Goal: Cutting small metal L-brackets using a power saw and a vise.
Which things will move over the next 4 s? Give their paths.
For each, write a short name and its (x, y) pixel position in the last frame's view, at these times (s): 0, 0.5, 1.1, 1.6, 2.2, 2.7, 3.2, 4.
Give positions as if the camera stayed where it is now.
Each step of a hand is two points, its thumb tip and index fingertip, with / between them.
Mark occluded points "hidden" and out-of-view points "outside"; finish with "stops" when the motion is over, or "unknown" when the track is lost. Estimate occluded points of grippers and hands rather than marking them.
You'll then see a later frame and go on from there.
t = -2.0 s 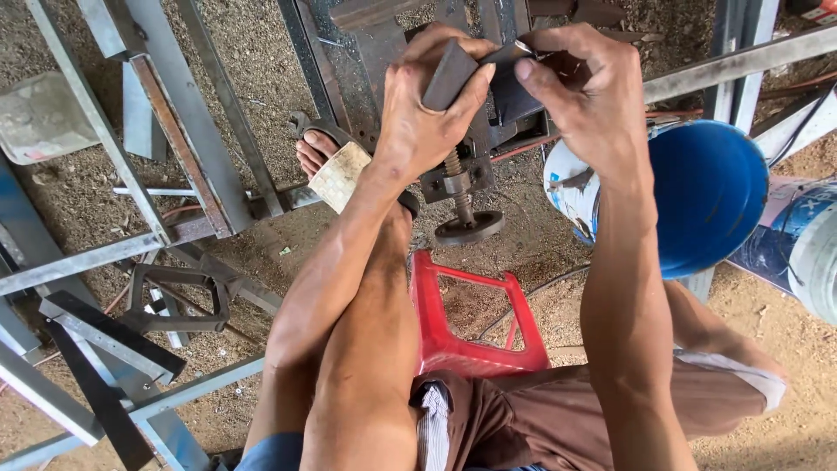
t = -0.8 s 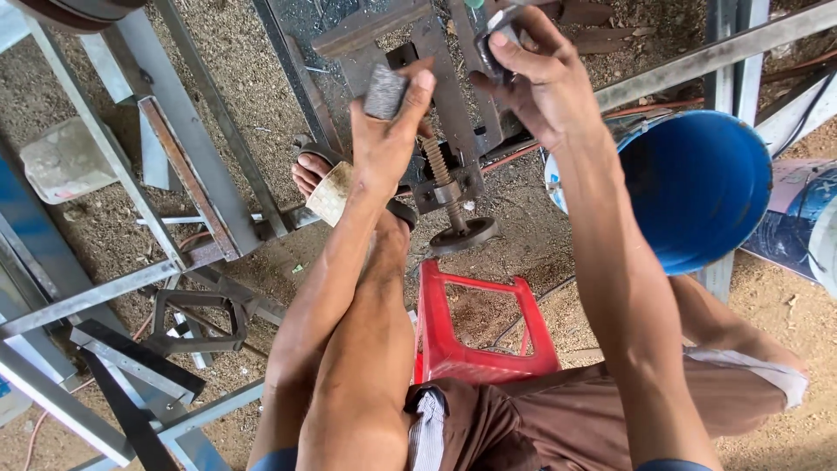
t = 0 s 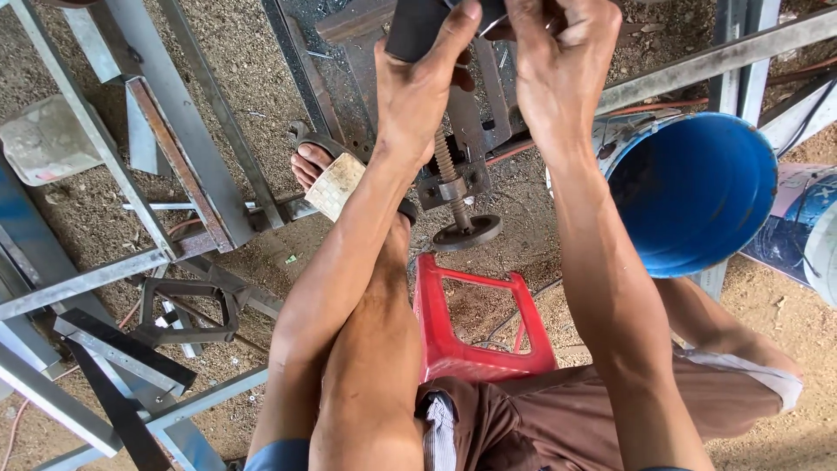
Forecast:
small dark metal L-bracket: (489, 13) (476, 29) (479, 8) (438, 22) (500, 28) (515, 12) (508, 20) (493, 10)
small dark metal L-bracket: (415, 29) (404, 69) (407, 25) (355, 60) (427, 41) (430, 17) (440, 29) (446, 28)
left hand: (473, 21)/(471, 14) (454, 67)/(449, 60) (469, 20)/(467, 26) (409, 56)/(408, 63) (474, 41)/(448, 60) (479, 0)/(459, 21) (473, 30)/(452, 39) (477, 16)/(456, 27)
right hand: outside/(529, 34) (493, 30)/(491, 52) outside/(504, 9) (447, 37)/(440, 28) (488, 41)/(476, 43) (495, 1)/(489, 32) (491, 34)/(476, 36) (476, 25)/(461, 15)

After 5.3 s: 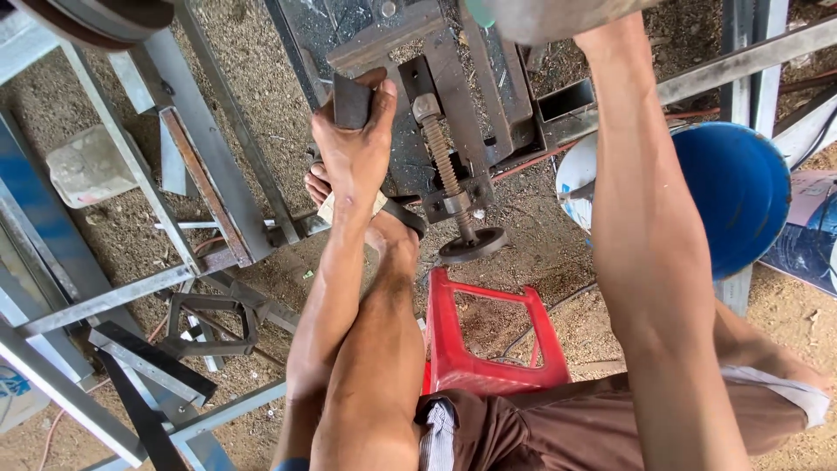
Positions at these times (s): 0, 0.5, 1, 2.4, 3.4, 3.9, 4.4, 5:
small dark metal L-bracket: hidden (530, 72) (486, 119) (526, 67) hidden hidden hidden hidden
small dark metal L-bracket: (352, 101) (364, 101) (418, 109) (429, 98) (511, 147) (475, 123) (477, 39) (462, 51)
left hand: (396, 95)/(363, 93) (406, 93)/(403, 81) (464, 125)/(463, 109) (456, 119)/(469, 111) (538, 183)/(537, 152) (452, 148)/(453, 78) (461, 49)/(479, 40) (447, 64)/(462, 65)
right hand: (532, 25)/(537, 1) (523, 56)/(515, 38) (490, 126)/(499, 95) (523, 91)/(524, 78) (611, 171)/(586, 154) (500, 125)/(484, 103) (516, 36)/(507, 11) (491, 59)/(486, 23)

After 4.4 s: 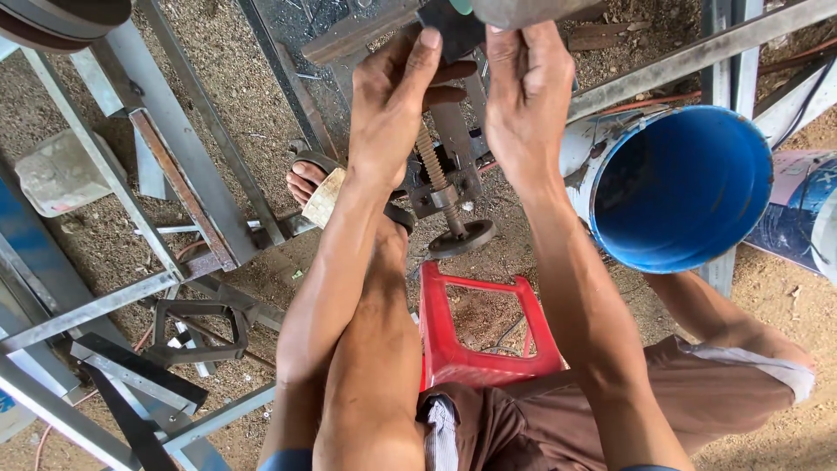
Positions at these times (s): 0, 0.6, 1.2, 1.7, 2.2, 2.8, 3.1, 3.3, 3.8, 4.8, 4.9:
small dark metal L-bracket: (452, 29) (438, 42) (454, 27) (423, 44) (414, 26) (456, 30) (449, 31) (460, 30) (443, 83) (439, 27) (430, 32)
left hand: (436, 40)/(456, 30) (422, 56)/(439, 57) (429, 32)/(429, 79) (387, 52)/(395, 80) (391, 38)/(389, 28) (426, 24)/(428, 29) (417, 21)/(418, 34) (424, 11)/(424, 43) (431, 65)/(433, 52) (435, 54)/(442, 40) (425, 64)/(428, 64)
right hand: (494, 25)/outside (468, 50)/(462, 11) (489, 39)/(483, 12) (435, 77)/(432, 44) (425, 43)/(407, 42) (457, 53)/(439, 41) (454, 48)/(436, 30) (466, 39)/(445, 38) (458, 73)/(473, 19) (454, 28)/(438, 20) (444, 43)/(431, 28)

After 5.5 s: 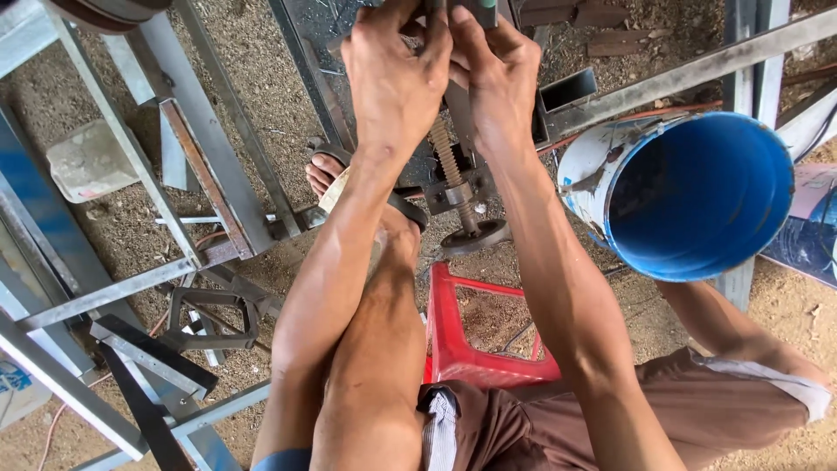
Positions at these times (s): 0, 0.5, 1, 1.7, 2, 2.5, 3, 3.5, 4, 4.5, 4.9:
small dark metal L-bracket: (460, 12) (496, 27) (512, 52) (535, 89) (534, 87) (534, 93) (533, 99) (588, 157) (637, 208) (530, 160) (551, 48)
left hand: (446, 1)/(448, 11) (475, 57)/(473, 60) (474, 117)/(461, 84) (506, 119)/(505, 84) (502, 110)/(482, 62) (484, 110)/(466, 70) (514, 136)/(516, 80) (503, 135)/(507, 112) (552, 177)/(555, 139) (498, 155)/(518, 140) (490, 89)/(483, 58)
right hand: (458, 21)/(447, 30) (496, 37)/(486, 28) outside (533, 80)/(528, 61) (558, 61)/(534, 45) outside (528, 89)/(535, 76) outside (636, 188)/(636, 177) (533, 192)/(592, 132) (573, 83)/(550, 71)

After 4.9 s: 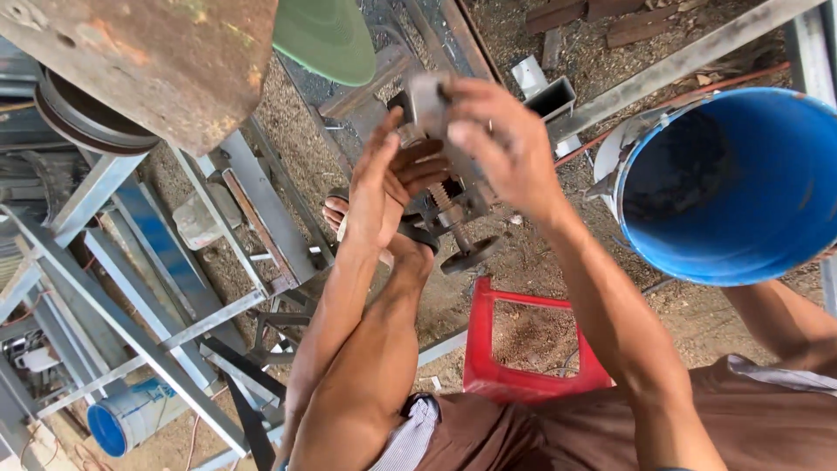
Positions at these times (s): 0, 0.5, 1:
small dark metal L-bracket: (429, 103) (381, 26) (438, 90)
left hand: (397, 143)/(405, 112) (396, 145)/(407, 119) (421, 157)/(430, 134)
right hand: (453, 129)/(441, 119) (400, 30)/(381, 15) (459, 90)/(448, 81)

